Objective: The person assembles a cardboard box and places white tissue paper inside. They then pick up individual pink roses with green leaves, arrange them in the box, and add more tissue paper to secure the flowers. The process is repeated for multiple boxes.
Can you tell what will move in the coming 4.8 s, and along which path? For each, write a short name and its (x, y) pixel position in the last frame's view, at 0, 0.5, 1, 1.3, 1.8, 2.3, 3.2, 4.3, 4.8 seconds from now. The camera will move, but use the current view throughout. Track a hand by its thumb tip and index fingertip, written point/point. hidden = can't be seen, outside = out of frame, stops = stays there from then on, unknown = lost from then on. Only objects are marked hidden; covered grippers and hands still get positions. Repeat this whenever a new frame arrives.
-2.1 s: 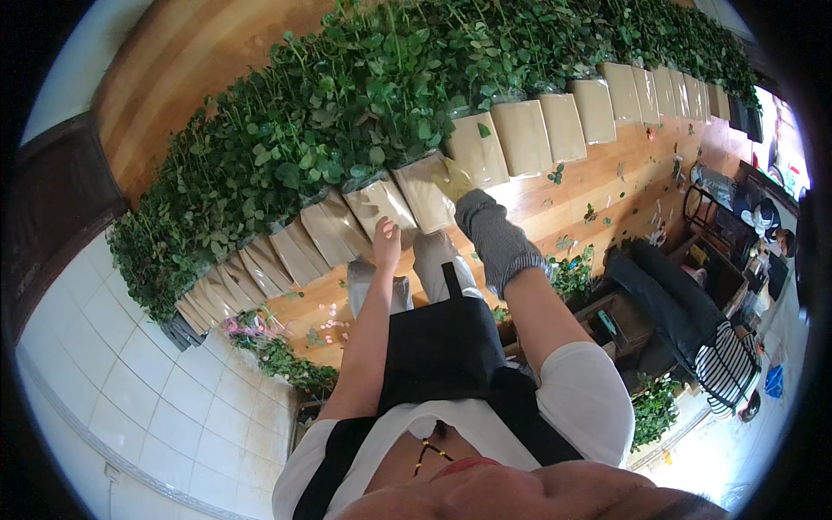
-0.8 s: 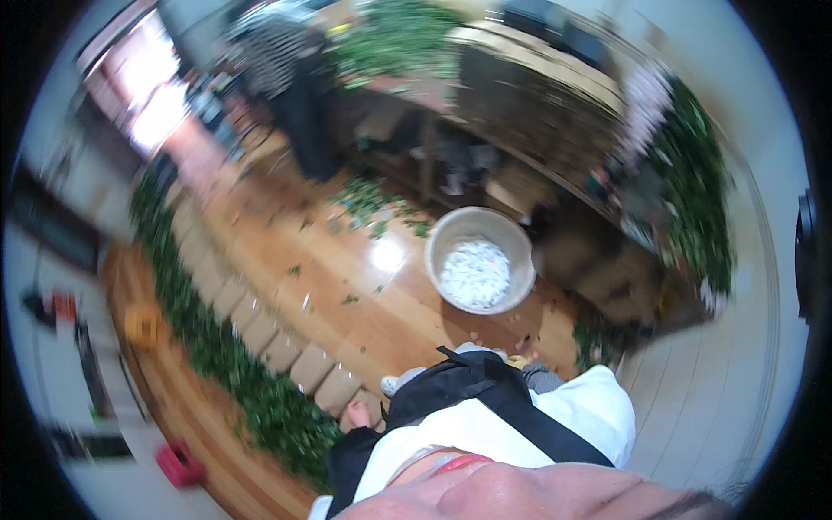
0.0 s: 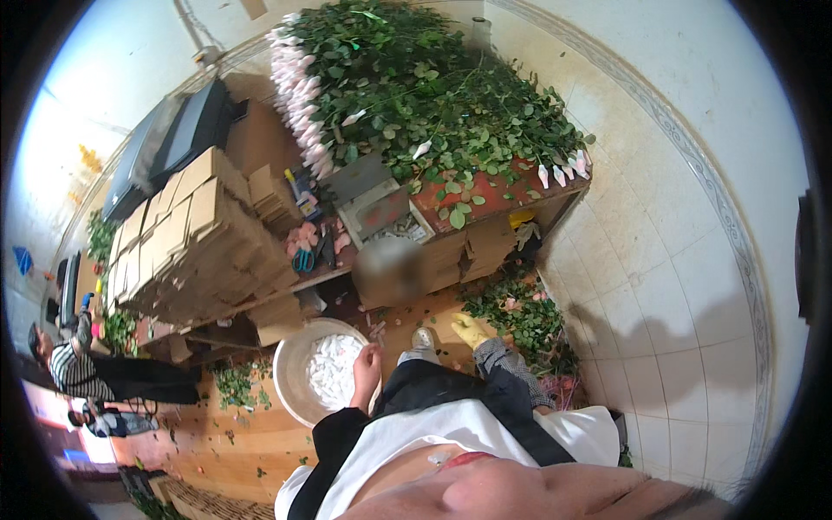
handful of loose rose leaves: hidden (493, 182) (493, 182) (483, 167) (547, 222) hidden hidden hidden hidden
left hand: (377, 351)/(377, 346) (375, 192)/(374, 183) (368, 214)/(364, 210) (371, 211)/(369, 209) (387, 207)/(385, 207) (385, 206)/(382, 207) (231, 194)/(237, 198) (291, 328)/(295, 335) (249, 422)/(264, 428)
right hand: (453, 325)/(455, 315) (488, 202)/(492, 191) (525, 138)/(527, 134) (477, 138)/(487, 131) (530, 225)/(541, 215) (423, 141)/(429, 126) (351, 157)/(345, 138) (369, 177)/(364, 164) (342, 194)/(334, 185)

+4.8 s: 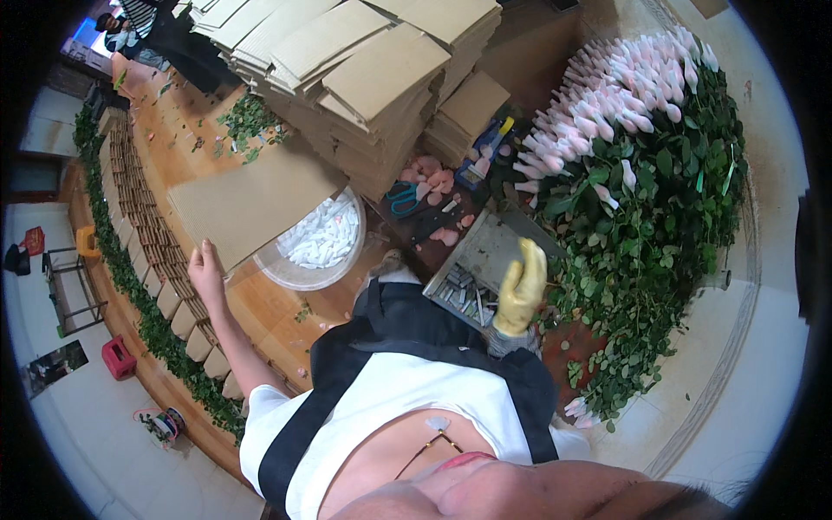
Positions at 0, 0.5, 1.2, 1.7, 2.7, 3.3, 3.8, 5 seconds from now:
large corrugated cardboard sheet: (257, 201) (281, 174) (297, 223) (261, 299) (300, 257) (304, 206) (322, 160) (344, 253)
left hand: (204, 239)/(210, 259) (255, 228)/(249, 217) (281, 258)/(279, 254) (261, 366)/(254, 363) (291, 354)/(288, 354) (287, 255)/(288, 258) (347, 177)/(345, 186) (390, 287)/(378, 257)
right hand: (518, 261)/(528, 244) (500, 267)/(507, 248) (417, 249)/(415, 225) (320, 237)/(299, 257) (336, 238)/(333, 235) (366, 181)/(366, 179) (360, 254)/(362, 244) (377, 263)/(362, 240)

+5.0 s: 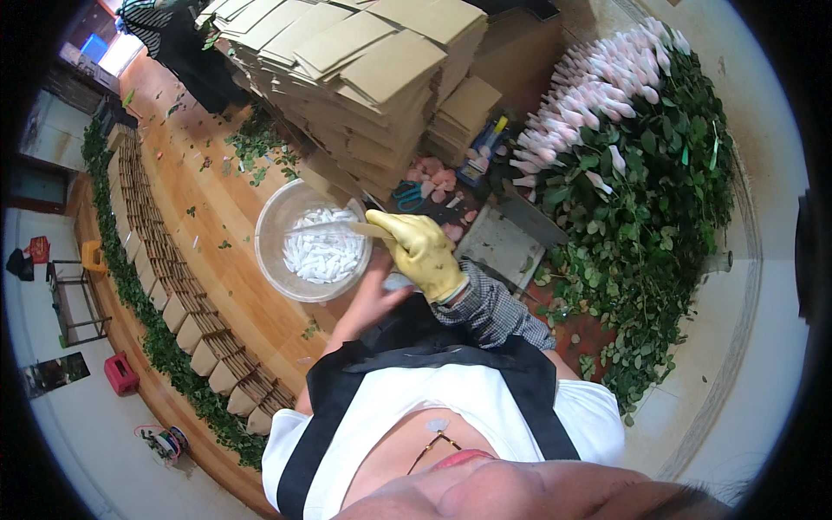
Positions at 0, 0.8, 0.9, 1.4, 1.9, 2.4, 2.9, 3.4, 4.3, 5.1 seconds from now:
large corrugated cardboard sheet: (354, 230) (498, 302) (549, 267) (511, 254) (513, 259) (507, 263) (494, 250) (501, 260) (489, 262) (483, 253)
small cardboard insert: hidden hidden hidden (469, 104) (469, 104) (469, 104) (469, 104) (473, 102) (443, 230) (476, 235)
left hand: (398, 279)/(385, 250) (427, 284)/(473, 239) (449, 244)/(464, 209) (479, 229)/(477, 224) (484, 275)/(508, 254) (482, 263)/(505, 247) (478, 213)/(481, 209) (479, 121)/(462, 99) (447, 220)/(451, 224) (477, 241)/(473, 240)
right hand: (385, 240)/(370, 217) (569, 288)/(567, 272) (627, 291)/(630, 275) (539, 249)/(546, 243) (526, 222)/(534, 209) (494, 296)/(491, 267) (500, 276)/(508, 241) (503, 283)/(514, 244) (500, 282)/(511, 241) (490, 250)/(489, 228)

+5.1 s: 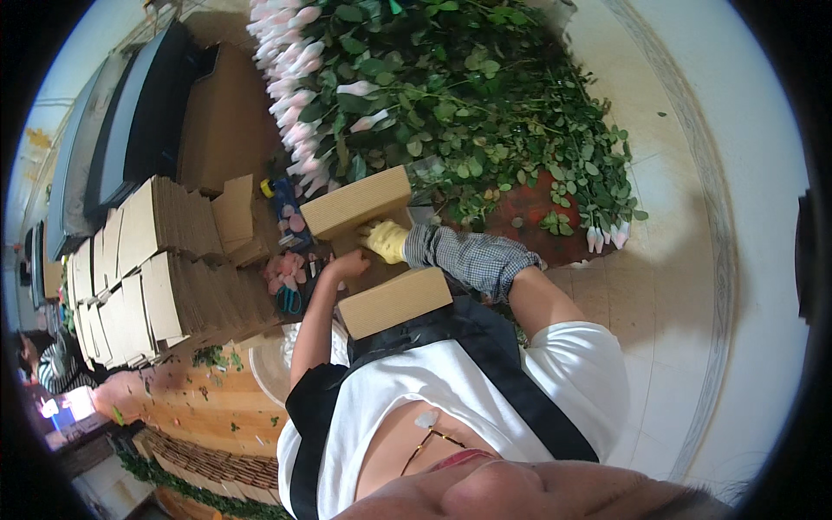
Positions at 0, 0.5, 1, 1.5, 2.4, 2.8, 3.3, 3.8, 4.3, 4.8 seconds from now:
large corrugated cardboard sheet: (380, 256) (370, 242) (368, 253) (366, 260) (369, 260) (370, 262) (375, 277) (376, 267) (371, 254) (375, 255)
small cardboard insert: (361, 252) (354, 258) (355, 259) (354, 265) (354, 268) (357, 270) (365, 287) (362, 276) (355, 261) (360, 264)
long-stemmed rose with white bud sleeve: (442, 104) (442, 104) (442, 104) (417, 149) (404, 172) hidden hidden hidden hidden hidden
leafy rose with sleeved pink bud: (429, 81) (429, 81) (429, 81) (401, 139) hidden hidden hidden hidden hidden hidden
left hand: (367, 255)/(366, 255) (370, 269)/(363, 264) (369, 270)/(361, 264) (366, 272)/(360, 269) (369, 268)/(363, 267) (371, 273)/(364, 271) (374, 281)/(369, 280) (373, 276)/(369, 273) (369, 268)/(364, 267) (374, 267)/(368, 264)
right hand: (379, 251)/(361, 239) (395, 290)/(395, 284) (443, 94)/(441, 74) (433, 137)/(423, 133) (415, 177)/(407, 159) outside outside outside (383, 38)/(388, 12) outside

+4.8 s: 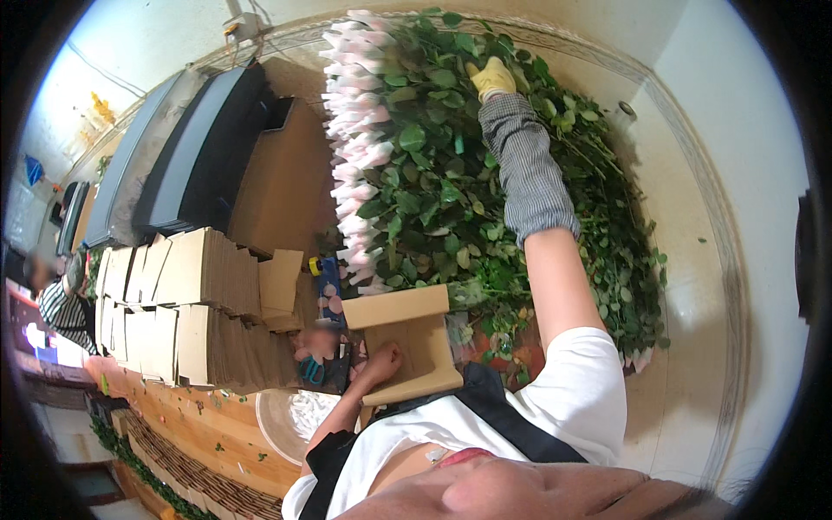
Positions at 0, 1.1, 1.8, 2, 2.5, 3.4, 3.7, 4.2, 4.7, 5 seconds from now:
large corrugated cardboard sheet: (406, 346) (419, 324) (409, 345) (410, 349) (426, 338) (411, 343) (403, 340) (407, 339) (414, 349) (417, 347)
small cardboard insert: (389, 351) hidden hidden hidden (409, 341) (393, 342) (387, 341) (390, 341) (395, 352) (396, 350)
bunch of bright green ties: (459, 143) (459, 143) (459, 143) (459, 143) (498, 135) hidden hidden hidden hidden hidden
left hand: (401, 357)/(397, 352) (413, 349)/(410, 345) (408, 357)/(404, 354) (406, 363)/(401, 360) (417, 351)/(414, 348) (405, 354)/(400, 348) (399, 353)/(394, 348) (401, 360)/(399, 352) (405, 361)/(403, 354) (408, 361)/(405, 357)
right hand: (475, 63)/(499, 62) (448, 60)/(454, 48) (464, 57)/(468, 46) (479, 60)/(482, 51) (514, 50)/(510, 41) (542, 425)/(549, 421) (541, 343)/(547, 320) (433, 381)/(435, 382) (484, 146)/(494, 115) (500, 121)/(500, 98)

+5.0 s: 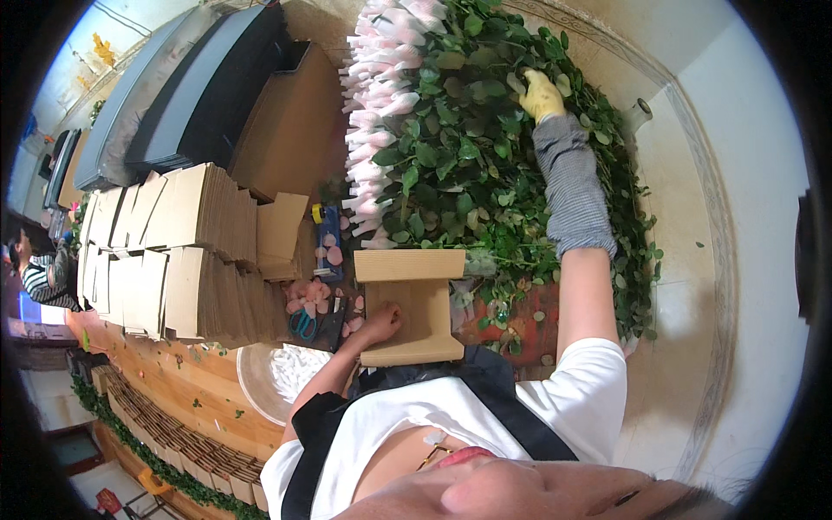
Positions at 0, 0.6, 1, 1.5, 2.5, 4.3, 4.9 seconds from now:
large corrugated cardboard sheet: (410, 308) (404, 302) (397, 300) (394, 298) stops
pink rose with green leaves: (507, 71) (497, 98) (457, 151) (455, 323) (475, 321) (462, 331) (458, 328)
pink rose with green leaves: hidden hidden hidden hidden hidden (463, 251) (465, 191)
left hand: (400, 322)/(397, 318) (397, 314)/(393, 310) (394, 315)/(391, 309) (386, 300)/(386, 306) (399, 315)/(397, 312) (386, 329)/(392, 319) (383, 327)/(390, 317)
right hand: (523, 93)/(525, 70) (505, 136)/(515, 122) (500, 172)/(490, 147) (472, 315)/(471, 316) (500, 319)/(496, 312) (468, 255)/(470, 243) (491, 203)/(489, 194)

